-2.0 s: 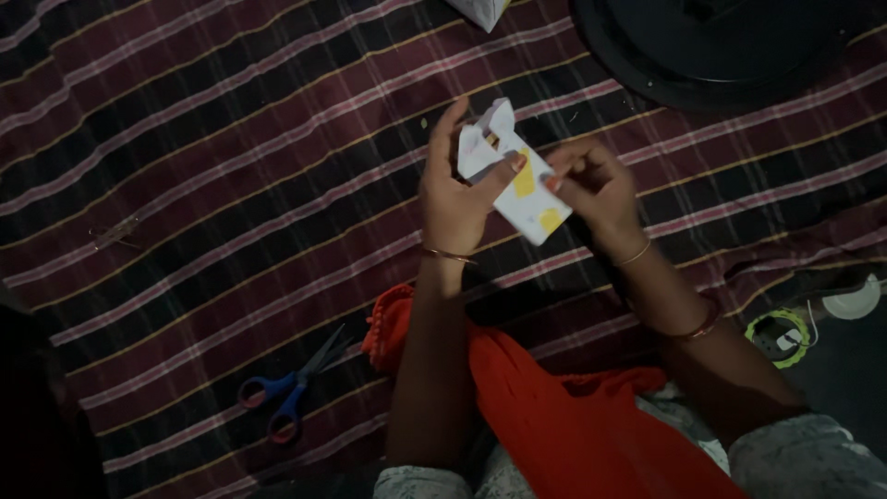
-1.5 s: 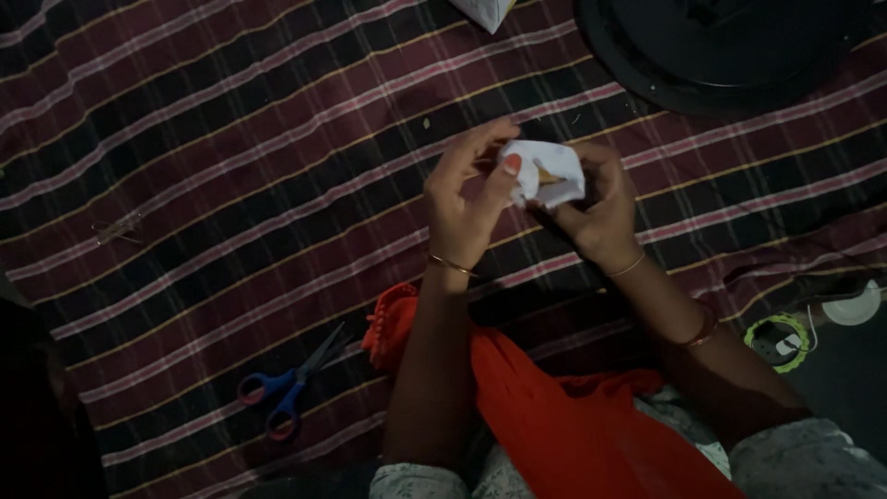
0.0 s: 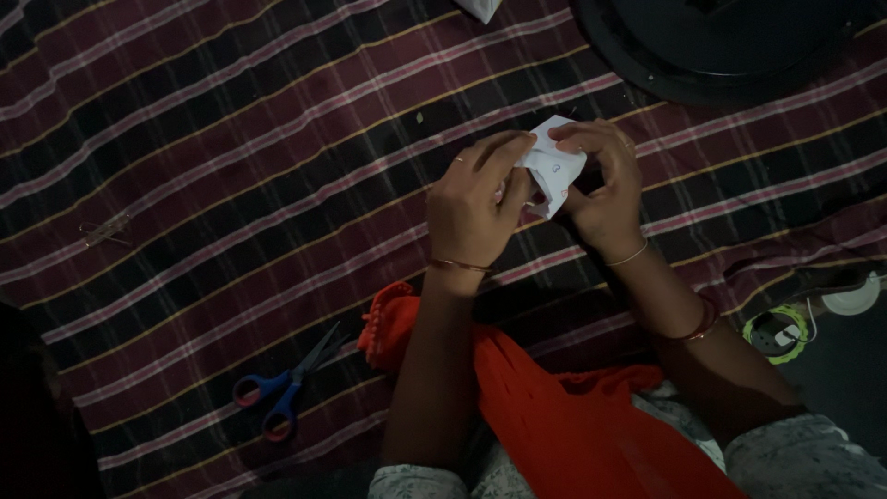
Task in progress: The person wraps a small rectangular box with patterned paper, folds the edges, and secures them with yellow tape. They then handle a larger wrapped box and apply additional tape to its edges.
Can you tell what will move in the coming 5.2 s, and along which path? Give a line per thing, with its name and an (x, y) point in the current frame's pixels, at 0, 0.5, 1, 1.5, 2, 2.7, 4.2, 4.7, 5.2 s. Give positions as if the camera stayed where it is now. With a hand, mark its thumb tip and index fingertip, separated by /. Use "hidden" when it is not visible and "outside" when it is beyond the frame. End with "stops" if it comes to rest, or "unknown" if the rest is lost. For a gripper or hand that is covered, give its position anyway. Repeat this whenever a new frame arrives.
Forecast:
left hand: (521, 164)/(528, 138) (503, 160)/(514, 135) (497, 153)/(497, 128) (506, 151)/(496, 146) (531, 168)/(513, 163) (569, 189)/(535, 158) (541, 157)/(531, 153) (550, 162)/(536, 154) (552, 167)/(539, 159)
right hand: (538, 178)/(562, 147) (539, 178)/(558, 145) (541, 176)/(566, 139) (541, 175)/(568, 138) (544, 171)/(571, 134) (544, 175)/(572, 133) (556, 169)/(569, 134) stops

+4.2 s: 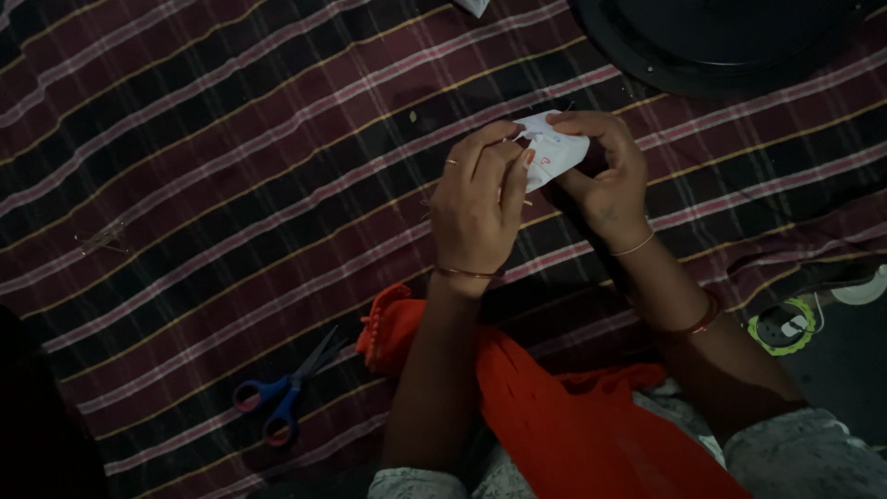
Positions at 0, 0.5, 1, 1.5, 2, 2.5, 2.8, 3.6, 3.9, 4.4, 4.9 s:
small box wrapped in white paper with yellow tape: (547, 152) (550, 154) (550, 155) (546, 153) (563, 158) (550, 157) (545, 164) (545, 172) (544, 177) (535, 180) (529, 184)
left hand: (531, 154)/(521, 149) (540, 158)/(527, 150) (543, 163)/(530, 156) (529, 156)/(523, 153) (543, 172)/(527, 131) (534, 164)/(511, 120) (528, 182)/(524, 145) (537, 189)/(534, 158) (532, 195)/(537, 163) (502, 190)/(510, 183) (473, 193)/(490, 180)
right hand: (550, 164)/(561, 128) (547, 164)/(563, 130) (543, 165)/(562, 131) (543, 170)/(557, 129) (557, 173)/(580, 125) (544, 194)/(548, 148) (544, 198)/(546, 148) (542, 199)/(547, 145) (538, 205)/(543, 154) (536, 209)/(539, 164) (534, 213)/(538, 168)

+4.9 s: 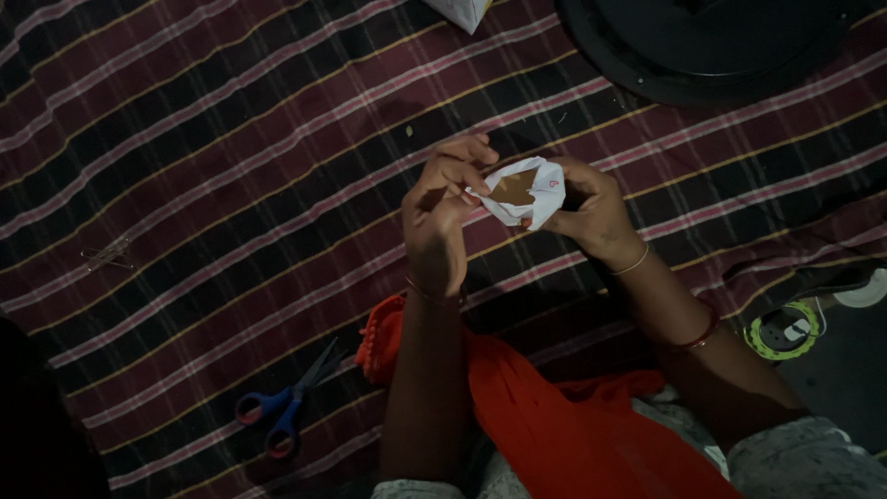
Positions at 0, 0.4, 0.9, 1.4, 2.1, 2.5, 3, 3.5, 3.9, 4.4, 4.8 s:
small box wrapped in white paper with yellow tape: (521, 193) (530, 180) (529, 185) (526, 183) (535, 180) (531, 180) (537, 186) (549, 187) (549, 189) (550, 184) (539, 186)
left hand: (466, 203)/(482, 191) (564, 208)/(525, 184) (563, 190)/(518, 174) (553, 191)/(544, 186) (541, 219)/(480, 113) (533, 208)/(520, 148) (531, 203)/(525, 162) (533, 199)/(535, 162) (526, 193)/(530, 153) (528, 187)/(525, 142) (520, 190)/(500, 143)
right hand: (528, 221)/(530, 177) (540, 214)/(536, 160) (530, 211)/(531, 171) (527, 210)/(523, 171) (538, 208)/(534, 164) (532, 209)/(534, 171) (550, 205)/(539, 181) (568, 197)/(553, 178) (572, 190)/(556, 176) stops

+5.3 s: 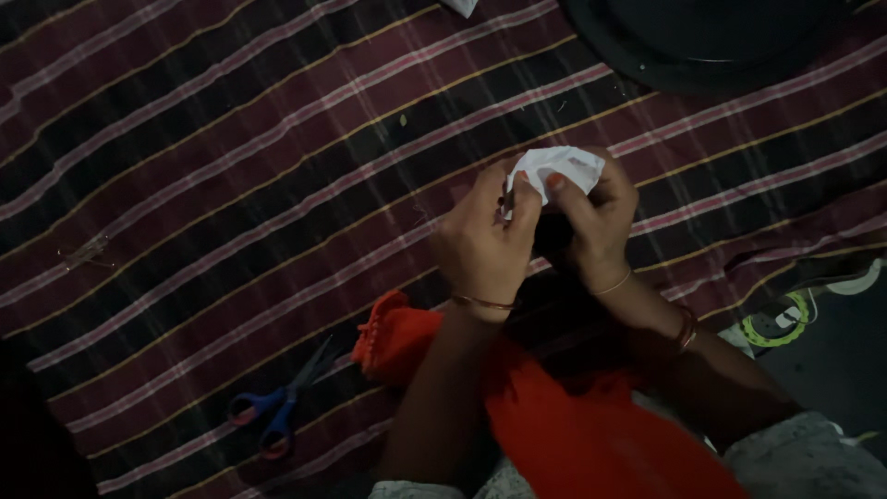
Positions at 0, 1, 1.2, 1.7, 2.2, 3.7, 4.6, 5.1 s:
small box wrapped in white paper with yellow tape: (553, 176) (561, 165) (558, 167) (561, 167) (563, 166) (568, 153) (557, 168) (563, 154)
left hand: (523, 176)/(513, 160) (542, 171)/(525, 151) (539, 174)/(516, 144) (533, 174)/(523, 170) (536, 175)/(527, 172) (555, 188)/(557, 158) (552, 181)/(553, 162) (553, 179)/(551, 158)
right hand: (559, 177)/(558, 164) (566, 158)/(560, 151) (562, 157)/(559, 152) (559, 160)/(557, 157) (563, 160)/(559, 159) (594, 138)/(556, 133) (574, 140)/(552, 124) (584, 119)/(566, 111)

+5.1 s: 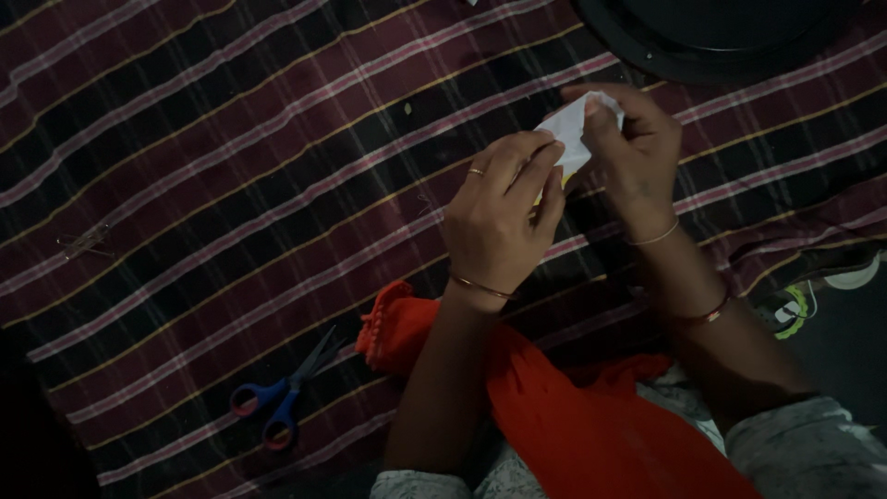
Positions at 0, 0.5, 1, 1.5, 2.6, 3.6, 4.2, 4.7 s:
small box wrapped in white paper with yellow tape: (571, 140) (570, 138) (563, 140) (562, 142) (549, 159) (549, 161) (552, 171) (560, 168)
left hand: (561, 165)/(560, 143) (553, 173)/(555, 132) (557, 177)/(560, 136) (554, 177)/(557, 136) (529, 157)/(524, 122) (539, 159)/(536, 138) (554, 168)/(542, 147) (549, 167)/(538, 149)
right hand: (593, 104)/(575, 97) (623, 132)/(614, 107) (577, 161)/(591, 121) (572, 159)/(574, 137) (547, 173)/(560, 148) (548, 160)/(563, 126) (582, 153)/(576, 141) (576, 155)/(590, 126)

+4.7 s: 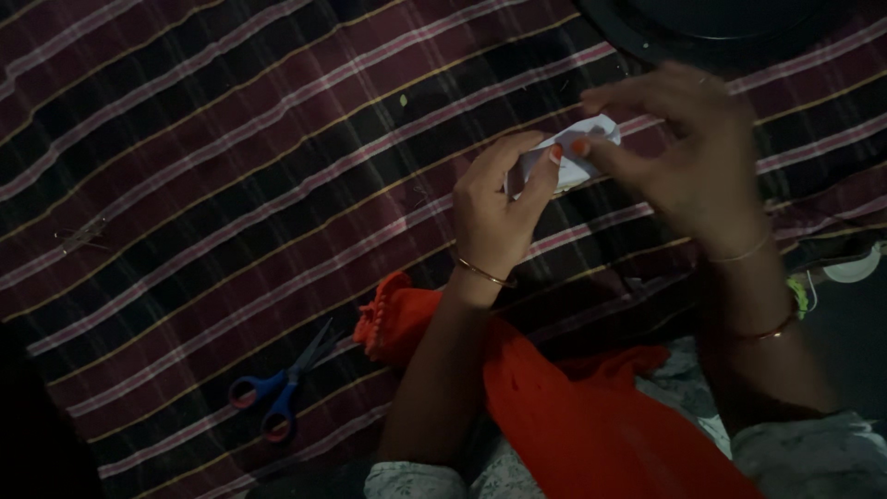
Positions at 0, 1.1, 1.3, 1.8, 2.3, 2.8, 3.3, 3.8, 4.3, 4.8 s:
left hand: (554, 155)/(543, 137) (558, 152)/(545, 134) (554, 151)/(541, 134) (555, 148)/(543, 134) (556, 152)/(547, 133) (552, 149)/(547, 132) (571, 154)/(555, 140) (560, 152)/(555, 141) (553, 153)/(558, 129) (553, 151)/(561, 128)
right hand: (582, 144)/(598, 113) (624, 112)/(617, 112) (686, 96)/(664, 101) (638, 154)/(603, 152) (626, 151)/(594, 154) (607, 154)/(585, 152) (609, 154)/(584, 155) (599, 156)/(580, 153) (559, 182)/(586, 146) (558, 181)/(586, 131)

